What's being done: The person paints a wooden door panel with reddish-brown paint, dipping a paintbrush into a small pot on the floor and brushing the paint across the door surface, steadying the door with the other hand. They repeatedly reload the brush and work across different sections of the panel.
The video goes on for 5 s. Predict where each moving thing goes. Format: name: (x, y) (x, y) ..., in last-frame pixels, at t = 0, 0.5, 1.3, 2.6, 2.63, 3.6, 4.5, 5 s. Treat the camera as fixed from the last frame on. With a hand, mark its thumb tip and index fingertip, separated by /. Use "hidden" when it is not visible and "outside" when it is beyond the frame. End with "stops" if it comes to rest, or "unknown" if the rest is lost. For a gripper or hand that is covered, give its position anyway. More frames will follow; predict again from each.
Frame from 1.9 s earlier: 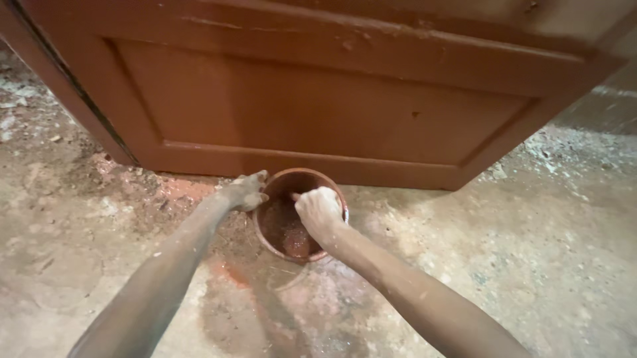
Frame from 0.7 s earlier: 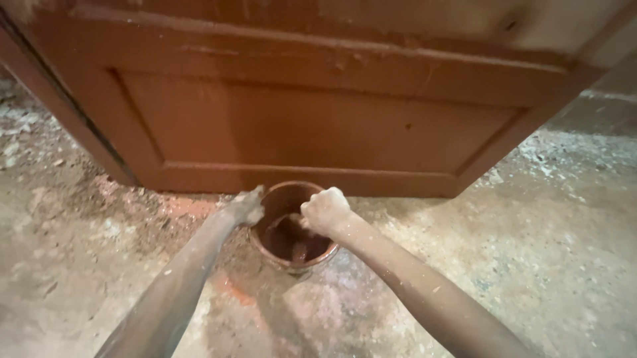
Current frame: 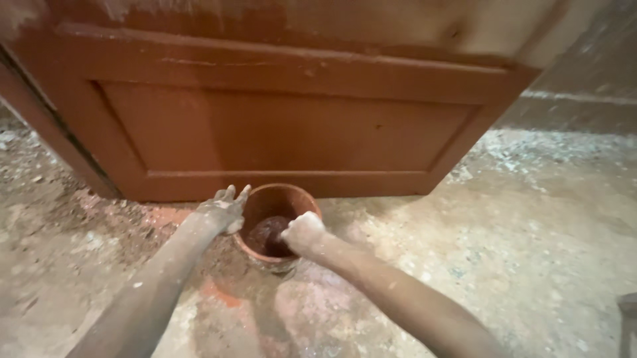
paintbrush with orange handle: (280, 239) (366, 151) (508, 81) (508, 73) (524, 79) (570, 72) (500, 101) (577, 33)
left hand: (233, 218)/(247, 183) (306, 136)/(290, 89) (394, 109)/(375, 54) (394, 122)/(381, 68) (396, 121)/(382, 66) (434, 123)/(425, 59) (479, 123)/(481, 55) (488, 114)/(488, 49)
right hand: (290, 242)/(296, 244) (382, 176)/(384, 171) (490, 111)/(501, 93) (499, 115)/(503, 92) (507, 114)/(513, 89) (564, 119)/(581, 87) (520, 132)/(509, 114) (568, 73)/(580, 49)

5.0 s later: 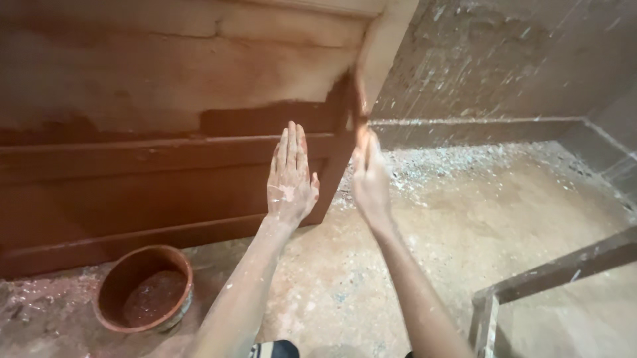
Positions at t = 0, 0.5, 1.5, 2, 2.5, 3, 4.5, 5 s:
paintbrush with orange handle: (361, 114) (366, 93) (406, 98) (377, 128) (357, 161) (394, 104) (376, 125) (410, 62)
left hand: (314, 176)/(296, 130) (319, 162)/(301, 112) (345, 177)/(333, 126) (350, 167)/(341, 116) (344, 169)/(332, 121) (341, 173)/(331, 125) (353, 158)/(341, 104) (349, 151)/(337, 95)
right hand: (359, 146)/(368, 125) (370, 123)/(371, 113) (408, 146)/(412, 115) (390, 148)/(380, 134) (373, 193)/(362, 174) (398, 151)/(403, 117) (387, 173)/(384, 139) (411, 111)/(416, 69)

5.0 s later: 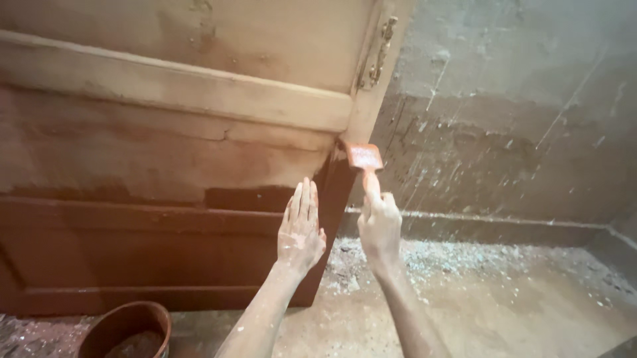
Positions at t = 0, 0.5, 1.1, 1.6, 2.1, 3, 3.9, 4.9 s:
paintbrush with orange handle: (366, 164) (348, 187) (343, 204) (342, 188) (403, 169) (355, 216) (332, 241) (373, 159)
left hand: (321, 230)/(310, 184) (318, 228)/(307, 181) (321, 223)/(310, 175) (315, 223)/(301, 176) (318, 209)/(305, 160) (315, 212)/(304, 160) (313, 221)/(300, 171) (300, 221)/(287, 174)
right hand: (370, 201)/(371, 169) (360, 211)/(352, 193) (362, 229)/(345, 210) (345, 224)/(359, 194) (392, 189)/(394, 175) (359, 234)/(355, 227) (334, 236)/(334, 238) (371, 197)/(376, 168)

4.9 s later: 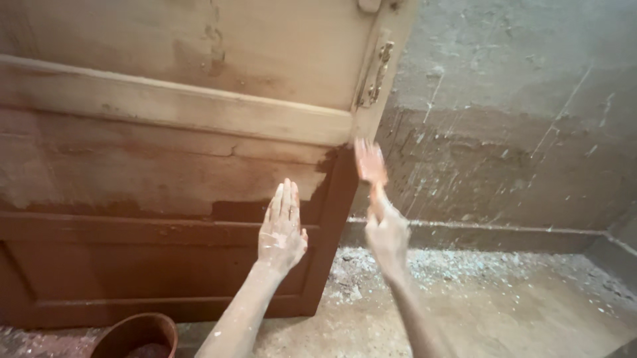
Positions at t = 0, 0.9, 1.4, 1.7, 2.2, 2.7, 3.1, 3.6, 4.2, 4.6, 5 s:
paintbrush with orange handle: (373, 172) (327, 178) (318, 216) (329, 181) (320, 176) (308, 240) (324, 172) (320, 175) (280, 188) (306, 170) (319, 169)
left hand: (304, 232)/(291, 187) (287, 240)/(274, 196) (291, 239)/(278, 195) (289, 236)/(278, 194) (282, 233)/(273, 191) (275, 233)/(263, 192) (275, 236)/(265, 194) (274, 229)/(265, 186) (247, 212)/(235, 168) (237, 206)/(221, 159) (241, 205)/(224, 157)
right hand: (372, 208)/(376, 180) (330, 206)/(328, 182) (331, 229)/(320, 222) (329, 217)/(334, 189) (328, 205)/(323, 184) (319, 260)/(307, 243) (321, 207)/(329, 176) (325, 201)/(324, 187) (297, 207)/(296, 189) (299, 181)/(300, 178) (318, 170)/(315, 174)

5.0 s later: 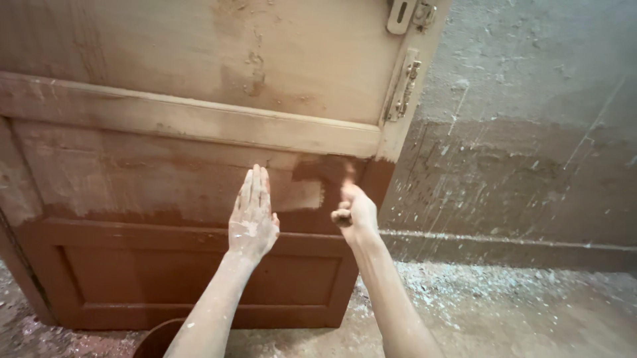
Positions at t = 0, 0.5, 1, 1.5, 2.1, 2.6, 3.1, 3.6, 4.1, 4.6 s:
paintbrush with orange handle: (347, 181) (287, 183) (335, 178) (341, 182) (262, 184) (365, 204) (361, 176) (313, 180) (338, 238) (331, 196)
left hand: (274, 215)/(260, 170) (275, 214)/(266, 169) (280, 216)/(266, 170) (282, 221)/(265, 176) (259, 218)/(244, 174) (272, 224)/(254, 180) (295, 224)/(281, 179) (275, 224)/(259, 179) (268, 234)/(254, 192) (265, 238)/(250, 195)
right hand: (347, 182)/(344, 185) (300, 199)/(295, 183) (318, 202)/(327, 186) (337, 215)/(349, 189) (279, 219)/(276, 187) (350, 231)/(362, 218) (346, 195)/(356, 179) (315, 211)/(318, 182) (329, 262)/(338, 252) (342, 220)/(329, 213)

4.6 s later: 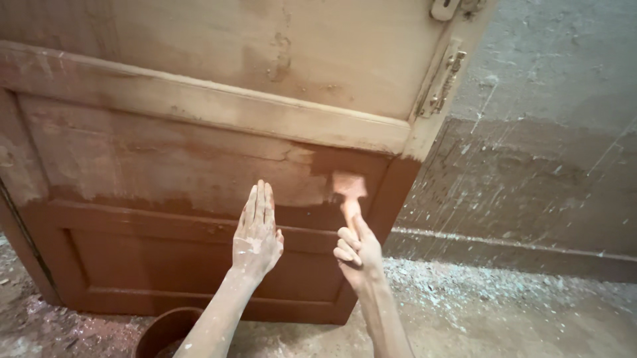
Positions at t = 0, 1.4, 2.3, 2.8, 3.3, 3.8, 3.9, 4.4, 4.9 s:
paintbrush with orange handle: (349, 192) (342, 211) (308, 211) (284, 219) (271, 221) (291, 215) (270, 218) (281, 212) (300, 211)
left hand: (279, 233)/(265, 188) (297, 243)/(284, 200) (285, 224)/(268, 195) (252, 223)/(235, 194) (256, 225)/(239, 197) (251, 229)/(235, 198) (253, 226)/(235, 197) (262, 226)/(244, 198) (229, 241)/(206, 223)
right hand: (360, 219)/(347, 210) (349, 235)/(335, 234) (320, 246)/(321, 229) (296, 245)/(295, 225) (282, 249)/(283, 229) (287, 240)/(293, 225) (289, 244)/(287, 226) (295, 238)/(296, 217) (296, 252)/(303, 231)

